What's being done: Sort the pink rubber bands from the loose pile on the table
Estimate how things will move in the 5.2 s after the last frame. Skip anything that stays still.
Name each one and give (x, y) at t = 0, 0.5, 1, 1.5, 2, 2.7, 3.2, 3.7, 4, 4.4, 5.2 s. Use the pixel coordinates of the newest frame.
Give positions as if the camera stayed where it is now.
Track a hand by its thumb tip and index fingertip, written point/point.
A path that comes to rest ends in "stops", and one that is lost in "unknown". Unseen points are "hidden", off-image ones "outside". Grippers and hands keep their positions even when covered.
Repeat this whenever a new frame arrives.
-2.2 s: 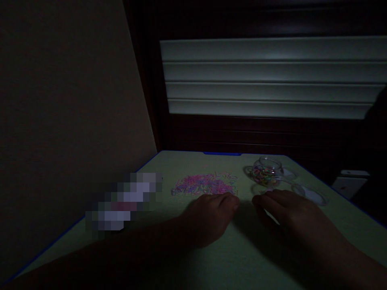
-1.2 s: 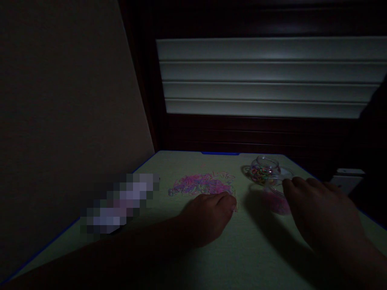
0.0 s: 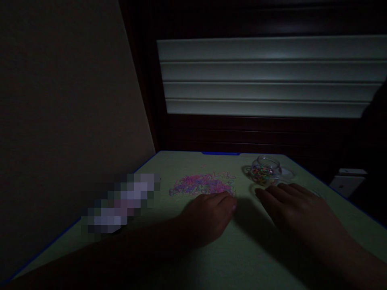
pink rubber band: hidden hidden hidden hidden hidden hidden hidden hidden (233, 210) (235, 212) (240, 206)
left hand: (233, 210)/(236, 209) (232, 213)/(233, 212) (233, 212)/(230, 215) (232, 212)/(230, 214) (229, 208)/(232, 210) (226, 206)/(231, 205) (230, 204)/(231, 206) (231, 204)/(230, 206) (231, 203)/(231, 206) (234, 207)/(234, 209) (234, 208)/(234, 209)
right hand: (273, 203)/(259, 198) (266, 218)/(256, 220) (264, 216)/(254, 218) (264, 218)/(255, 220) (265, 219)/(254, 220) (264, 218)/(254, 220) (265, 217)/(255, 220) (264, 219)/(254, 221) (253, 219)/(252, 224) (246, 230)/(248, 229) (261, 217)/(250, 219)

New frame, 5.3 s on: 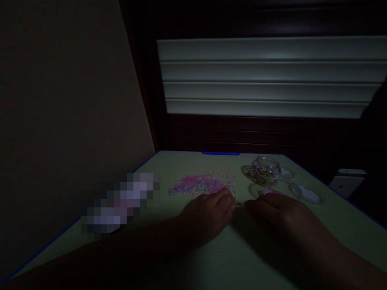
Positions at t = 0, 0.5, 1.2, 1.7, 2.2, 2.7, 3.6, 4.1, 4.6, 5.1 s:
left hand: (233, 207)/(233, 209) (232, 208)/(234, 208) (234, 210)/(233, 212) (234, 211)/(234, 214) (234, 212)/(234, 214) (234, 212)/(234, 214) (234, 212)/(234, 214) (234, 212)/(234, 214) (222, 213)/(222, 214) (219, 214)/(219, 207)
right hand: (261, 215)/(249, 218) (261, 217)/(255, 224) (268, 211)/(253, 205) (287, 197)/(274, 190) (299, 197)/(286, 193) (301, 198)/(288, 197) (293, 199)/(278, 192) (263, 219)/(257, 227) (259, 219)/(256, 226) (258, 219)/(256, 227)

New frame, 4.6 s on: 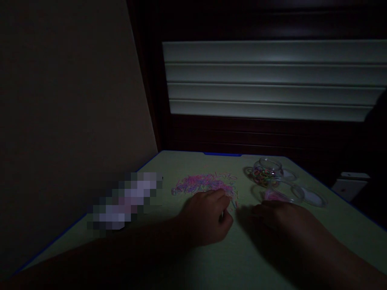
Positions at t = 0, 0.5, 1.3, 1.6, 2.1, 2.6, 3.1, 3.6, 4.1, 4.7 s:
pink rubber band: hidden hidden hidden hidden hidden hidden (229, 203) (239, 210) (240, 210) (242, 214)
left hand: (225, 213)/(225, 214) (221, 214)/(221, 207) (222, 210)/(223, 207) (222, 208)/(223, 208) (224, 209)/(225, 209) (225, 207)/(224, 211) (226, 206)/(227, 208) (235, 217)/(235, 214) stops
right hand: (261, 220)/(258, 227) (260, 220)/(258, 228) (259, 221)/(257, 229) (260, 220)/(257, 229) (261, 219)/(258, 229) (261, 220)/(259, 230) (258, 219)/(257, 228) (260, 220)/(244, 213) (258, 221)/(250, 223) (264, 223)/(253, 224)

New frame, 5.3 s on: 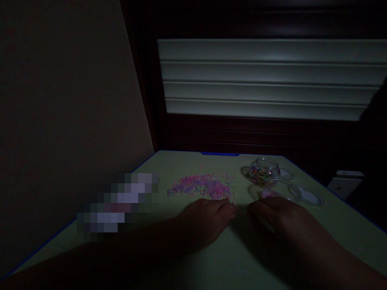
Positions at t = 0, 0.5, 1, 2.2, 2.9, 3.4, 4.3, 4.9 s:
right hand: (262, 218)/(258, 226) (275, 203)/(271, 202) unknown

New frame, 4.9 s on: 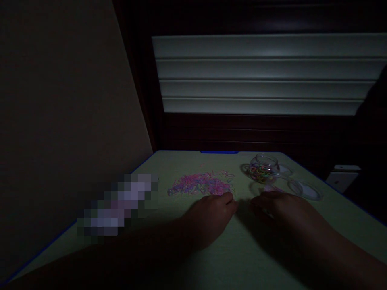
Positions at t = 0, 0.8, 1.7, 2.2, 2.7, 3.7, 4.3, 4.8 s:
left hand: (234, 212)/(233, 214) (232, 211)/(232, 213) (232, 209)/(237, 208) stops
right hand: (264, 210)/(260, 219) (263, 209)/(262, 219) (261, 209)/(254, 211) (266, 213)/(245, 205) (266, 216)/(254, 217) (267, 211)/(257, 213) (292, 193)/(281, 190) (301, 193)/(289, 193)

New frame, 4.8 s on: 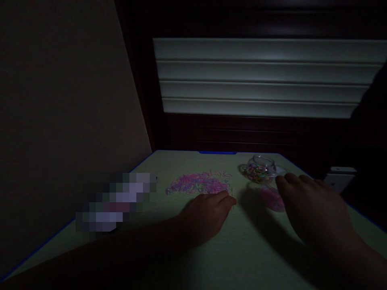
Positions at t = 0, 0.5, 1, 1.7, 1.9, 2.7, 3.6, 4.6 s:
left hand: (228, 209)/(235, 208) (228, 209)/(234, 208) (227, 208)/(234, 207) (228, 209)/(233, 208) (228, 209)/(232, 209) (229, 210)/(228, 213) (226, 212)/(227, 212) (230, 211)/(230, 212)
right hand: (294, 193)/(283, 193) (294, 193)/(283, 192) (293, 194)/(282, 192) (283, 194)/(273, 187) (271, 200)/(263, 197) (260, 211)/(253, 217) stops

